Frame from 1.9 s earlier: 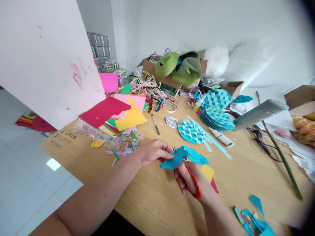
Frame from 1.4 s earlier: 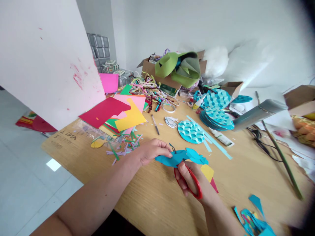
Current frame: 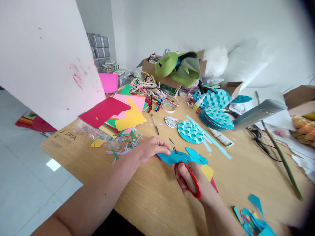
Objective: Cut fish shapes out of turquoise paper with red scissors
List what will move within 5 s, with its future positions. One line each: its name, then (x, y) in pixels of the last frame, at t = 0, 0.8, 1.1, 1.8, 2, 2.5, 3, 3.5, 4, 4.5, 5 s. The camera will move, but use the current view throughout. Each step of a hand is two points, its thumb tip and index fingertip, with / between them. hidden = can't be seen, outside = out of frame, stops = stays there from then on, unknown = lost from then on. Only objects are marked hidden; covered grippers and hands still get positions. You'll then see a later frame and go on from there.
turquoise paper piece: (174, 157) (176, 152) (178, 151) (172, 148) (172, 147) (170, 147) (168, 145) (162, 138) (168, 146) (170, 148) (172, 150)
left hand: (173, 155)/(170, 153) (174, 153)/(168, 149) (176, 146)/(174, 151) (174, 151)/(171, 148) (176, 150)/(172, 148) (178, 149)/(173, 149) (174, 146)/(171, 147) (166, 139)/(163, 143) (174, 147)/(170, 149) (175, 150)/(171, 151) (178, 152)/(173, 153)
right hand: (177, 163)/(183, 185) (176, 162)/(181, 178) (174, 160)/(179, 175) (169, 163)/(177, 174) (175, 159)/(177, 175) (177, 159)/(174, 175) (176, 161)/(173, 176) (181, 160)/(178, 180) (179, 160)/(177, 179) (178, 160)/(175, 178) (178, 158)/(175, 174)

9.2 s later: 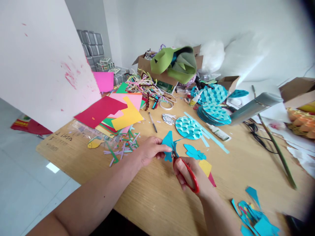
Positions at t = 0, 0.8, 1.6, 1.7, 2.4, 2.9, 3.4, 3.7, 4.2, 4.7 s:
right hand: (173, 159)/(179, 176) (170, 161)/(178, 175) (170, 162)/(179, 175) (170, 162)/(179, 175) (173, 160)/(175, 175) (172, 162)/(177, 175) (169, 163)/(177, 176) (169, 164)/(178, 175) (176, 159)/(177, 176) (180, 157)/(175, 175)

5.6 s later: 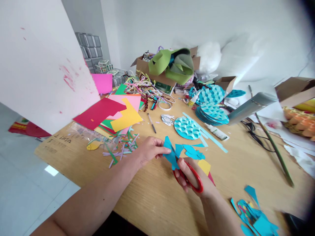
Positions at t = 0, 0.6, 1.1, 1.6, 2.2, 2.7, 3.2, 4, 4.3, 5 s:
right hand: (177, 158)/(177, 177) (176, 158)/(177, 178) (176, 157)/(176, 176) (176, 158)/(176, 177) (175, 158)/(178, 176) (175, 158)/(175, 177) (172, 159)/(176, 176) (169, 161)/(178, 176) stops

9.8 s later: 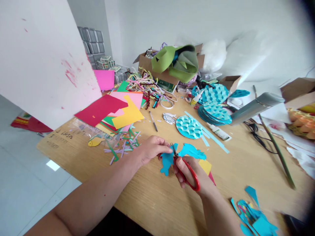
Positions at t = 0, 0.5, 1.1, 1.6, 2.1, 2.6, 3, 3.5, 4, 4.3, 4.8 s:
turquoise paper piece: (167, 159) (167, 159) (167, 159) (167, 159) (165, 156) (164, 157) (163, 157) (162, 157) (161, 156) stops

